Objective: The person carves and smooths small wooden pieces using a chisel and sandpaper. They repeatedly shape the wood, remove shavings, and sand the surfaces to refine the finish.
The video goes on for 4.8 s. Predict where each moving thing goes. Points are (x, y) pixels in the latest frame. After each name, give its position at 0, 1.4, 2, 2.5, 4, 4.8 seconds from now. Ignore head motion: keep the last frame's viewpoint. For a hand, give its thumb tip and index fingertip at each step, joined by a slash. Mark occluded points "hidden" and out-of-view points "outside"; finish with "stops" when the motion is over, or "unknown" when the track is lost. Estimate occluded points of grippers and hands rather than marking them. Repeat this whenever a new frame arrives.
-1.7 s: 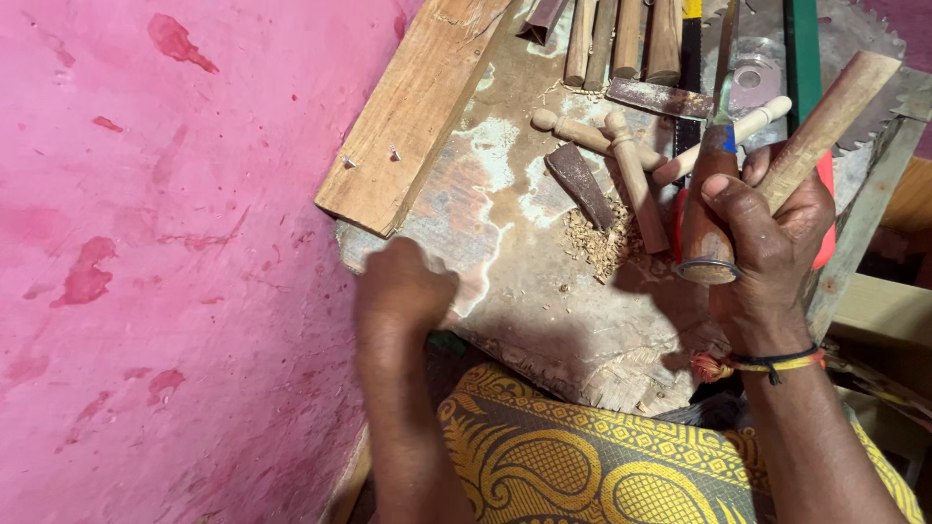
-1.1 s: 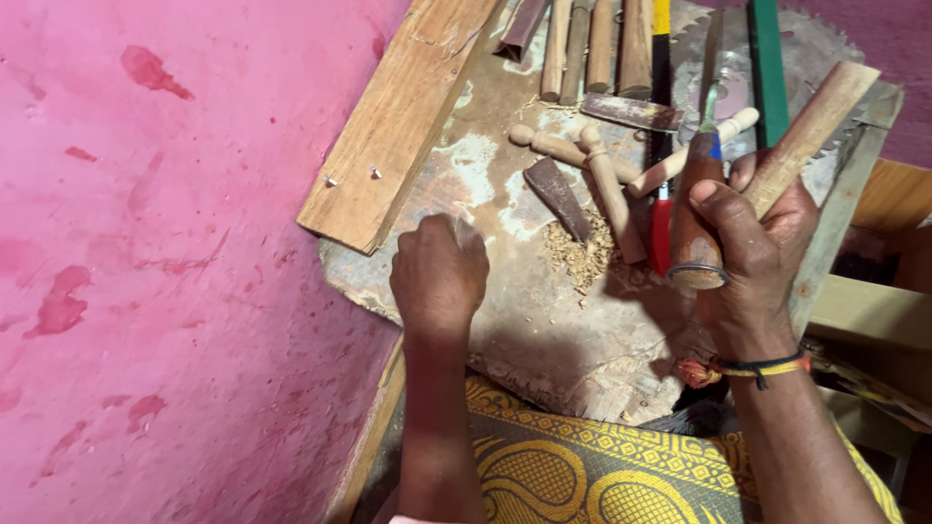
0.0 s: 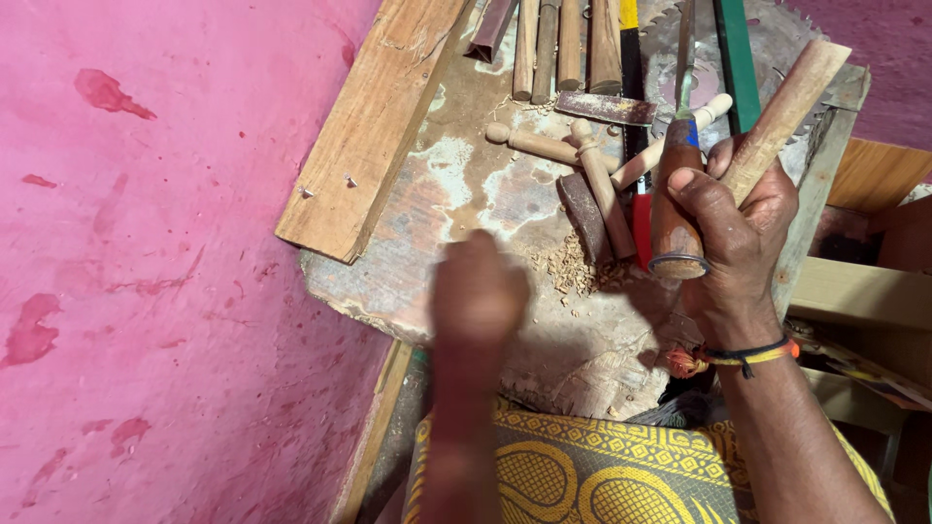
wide chisel with wooden handle: (681, 143) (717, 128) (719, 124) (714, 131) (709, 130) (720, 128)
light wooden dowel: (782, 121) (828, 110) (828, 105) (822, 102) (812, 102) (816, 112)
small worn sandpaper piece: hidden (439, 181) (499, 148) (583, 215) (490, 248) (554, 279)
dark tapered folded sandpaper: (584, 215) (451, 123) (456, 112) (453, 120) stops
left hand: (511, 269)/(496, 266) (450, 169)/(431, 152) (495, 162)/(501, 147) (571, 229)/(579, 215) (496, 255)/(488, 233) (563, 292)/(552, 264)
right hand: (687, 179)/(711, 174) (725, 164)/(744, 164) (722, 160)/(741, 166) (724, 157)/(743, 167) (719, 158)/(738, 163) (733, 148)/(745, 161)

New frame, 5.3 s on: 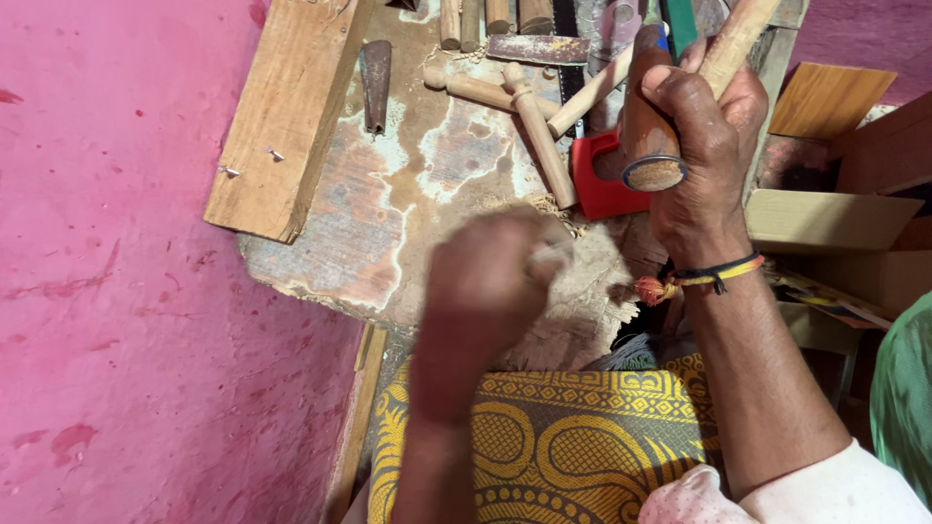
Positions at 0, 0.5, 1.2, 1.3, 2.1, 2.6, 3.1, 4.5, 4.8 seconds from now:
wide chisel with wooden handle: (651, 65) (644, 68) (596, 79) (582, 87) (424, 196) (432, 212) (412, 205) stops
light wooden dowel: (735, 36) (730, 36) (681, 37) (664, 41) (451, 193) (440, 189) (450, 205) stops
small worn sandpaper piece: (550, 253) (510, 260) (360, 210) (371, 197) (467, 142) (463, 154) (439, 148) (434, 147) (431, 144)
green hacksaw with red handle: (680, 26) (680, 26) (680, 26) (680, 26) (680, 26) (680, 26) (648, 34) (664, 19) (659, 10)
pale carved wooden peg: (597, 90) (597, 90) (597, 90) (597, 90) (597, 90) (597, 90) (597, 90) (597, 90) (612, 52)
left hand: (564, 246)/(559, 238) (514, 258)/(522, 261) (359, 209)/(342, 189) (377, 182)/(362, 158) (389, 164)/(449, 146) (442, 165)/(447, 148) (408, 161)/(433, 151) (401, 157)/(417, 160) (400, 158)/(414, 149)
right hand: (666, 76)/(675, 85) (658, 80)/(671, 91) (604, 114)/(631, 101) (587, 116)/(617, 104) (433, 239)/(448, 200) (456, 225)/(468, 191) (682, 117)/(710, 91) (695, 78)/(725, 56) (595, 100)/(630, 75)

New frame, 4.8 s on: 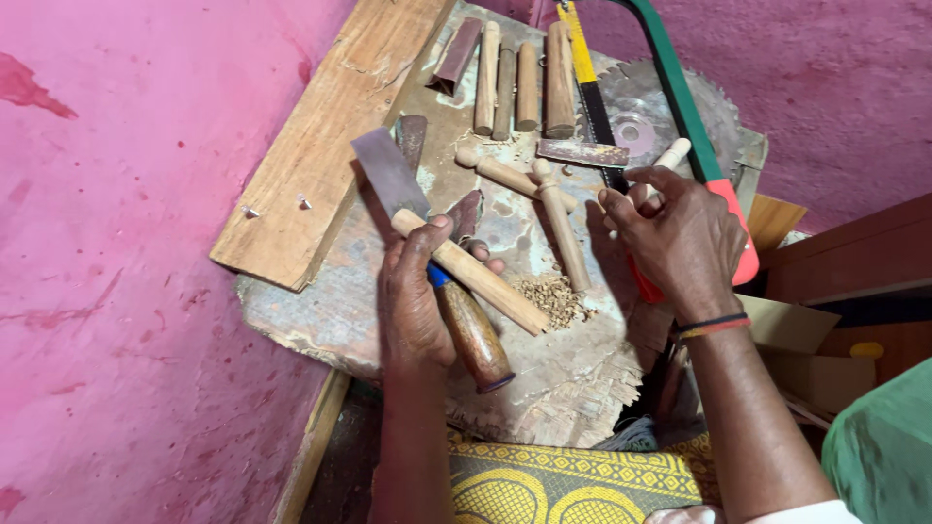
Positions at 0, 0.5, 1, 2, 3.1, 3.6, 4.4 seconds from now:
wide chisel with wooden handle: (435, 269) (426, 269) (419, 270) (367, 268) stops
light wooden dowel: (472, 272) (464, 272) (455, 270) (402, 269) (404, 269) (402, 270) (395, 272)
small worn sandpaper piece: (466, 217) (455, 216) (445, 214) (386, 204) stops
carved wooden peg with round head: (510, 176) (510, 176) (510, 176) (510, 176) (502, 175) (449, 175) (407, 161)
carved wooden peg with round head: (561, 224) (561, 224) (558, 190) (387, 150) (276, 170) stops
pale carved wooden peg: (655, 172) (601, 156) (558, 175) (408, 125) (387, 146) stops
left hand: (437, 226)/(446, 218) (427, 223)/(445, 212) (415, 225)/(434, 213) (354, 218)/(382, 204) (358, 214)/(383, 200) (357, 215)/(373, 207) (348, 219)/(376, 200)
right hand: (607, 199)/(636, 183) (580, 206)/(602, 193) (563, 220)/(583, 194) (439, 166)/(449, 127) (530, 196)/(541, 175) (458, 184)/(473, 181) (401, 153)/(435, 127)

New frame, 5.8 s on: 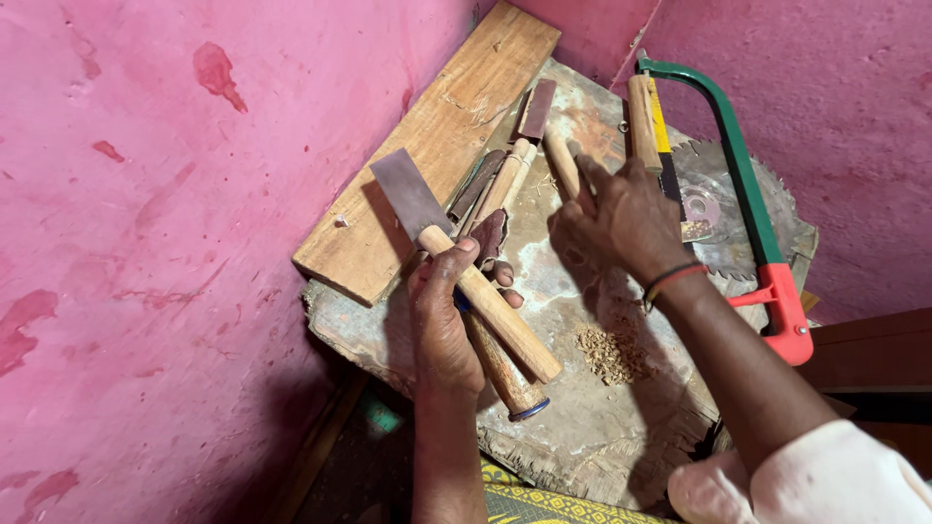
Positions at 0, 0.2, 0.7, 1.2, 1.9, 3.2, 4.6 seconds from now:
wide chisel with wooden handle: (460, 294) (461, 293) (463, 294) (467, 295) (469, 295) (489, 287) (445, 287)
light wooden dowel: (491, 303) (490, 302) (492, 303) (495, 304) (497, 304) (521, 319) (467, 311)
long light wooden dowel: (564, 166) (560, 195) (570, 202) (606, 193) (617, 197) (557, 253) (480, 249)
dark grey-brown wooden dowel: hidden hidden (582, 251) (630, 277) (645, 241) hidden (530, 234)
left hand: (464, 241)/(490, 221) (466, 243)/(486, 224) (468, 242)/(488, 228) (475, 245)/(492, 231) (477, 244)/(496, 235) (533, 248)/(527, 252) (461, 238)/(466, 234)
right hand: (572, 204)/(586, 158) (580, 240)/(586, 197) (574, 246)/(621, 211) (605, 236)/(607, 207) (640, 227)/(615, 227) (580, 314)/(568, 248) (564, 245)/(552, 221)

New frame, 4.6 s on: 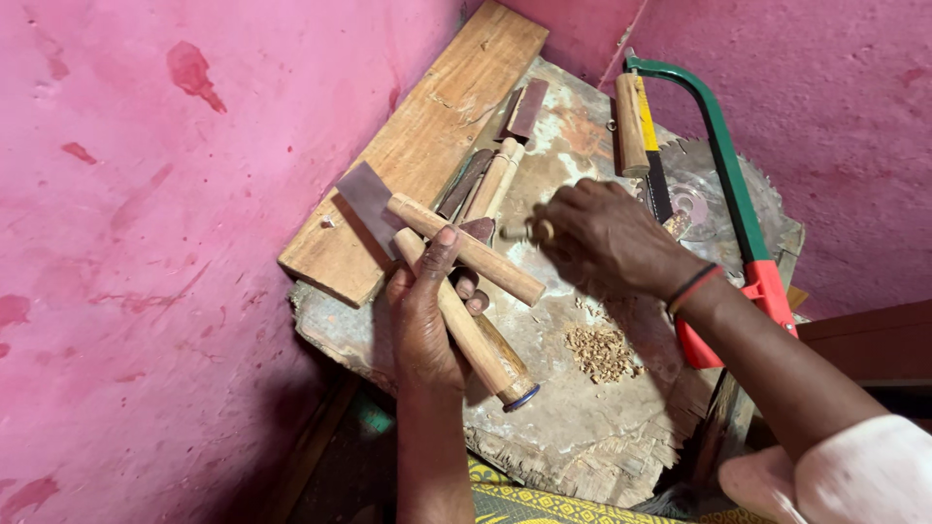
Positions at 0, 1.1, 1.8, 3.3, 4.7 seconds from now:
small worn sandpaper piece: (478, 233) (485, 233) (485, 233) (497, 236) (496, 234)
long light wooden dowel: (466, 249) (475, 252) (473, 249) (485, 254) (483, 250)
dark grey-brown wooden dowel: (518, 233) (545, 160) (519, 201) stops
short orange-brown wooden dowel: (542, 230) (571, 153) (547, 206) (537, 208) (537, 208)
left hand: (447, 238)/(453, 234) (459, 240)/(458, 232) (459, 238)/(458, 231) (472, 235)/(478, 235) (470, 234)/(470, 230)
right hand: (553, 244)/(541, 220) (549, 130)/(560, 150) (545, 167)/(550, 189) (637, 148)/(647, 122) (555, 265)/(565, 226)

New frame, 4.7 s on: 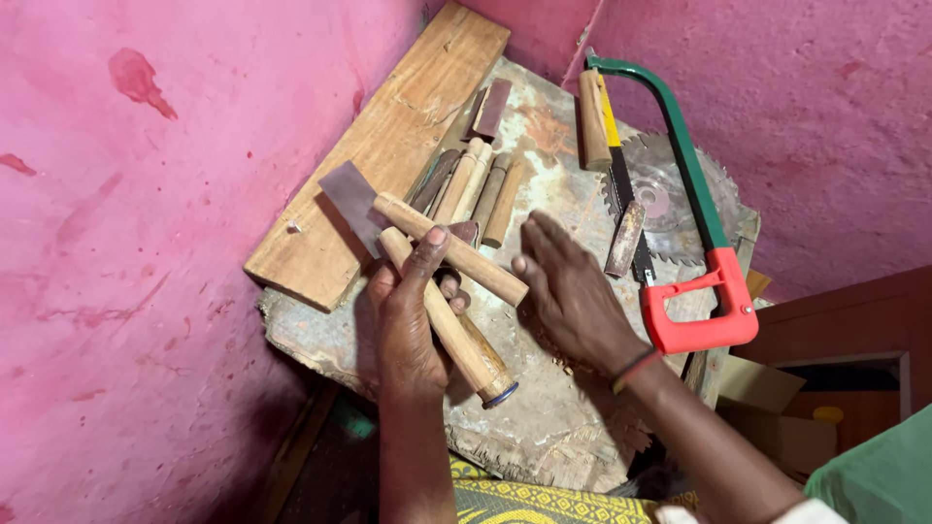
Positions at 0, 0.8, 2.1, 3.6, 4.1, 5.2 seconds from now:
wide chisel with wooden handle: (415, 287) (415, 287) (392, 287) (383, 290) (385, 290) (394, 289)
light wooden dowel: (437, 307) (438, 309) (406, 311) (395, 311) (394, 312) (404, 314)
small worn sandpaper piece: (463, 233) (464, 235) (431, 231) (421, 233) (422, 234) (435, 237)
long light wooden dowel: (451, 249) (452, 249) (417, 246) (404, 249) (404, 251) (416, 253)
narrow dusty sandpaper strip: (625, 240) (625, 221) (535, 327) (580, 315) (510, 302) (540, 283)
left hand: (437, 234)/(437, 230) (441, 235)/(436, 230) (398, 239)/(396, 225) (384, 235)/(390, 227) (385, 236)/(392, 222) (399, 237)/(401, 228)
right hand: (524, 261)/(533, 222) (622, 253)/(635, 232) (547, 349)/(542, 318) (605, 329)/(601, 305) (518, 324)/(518, 311) (548, 305)/(548, 285)

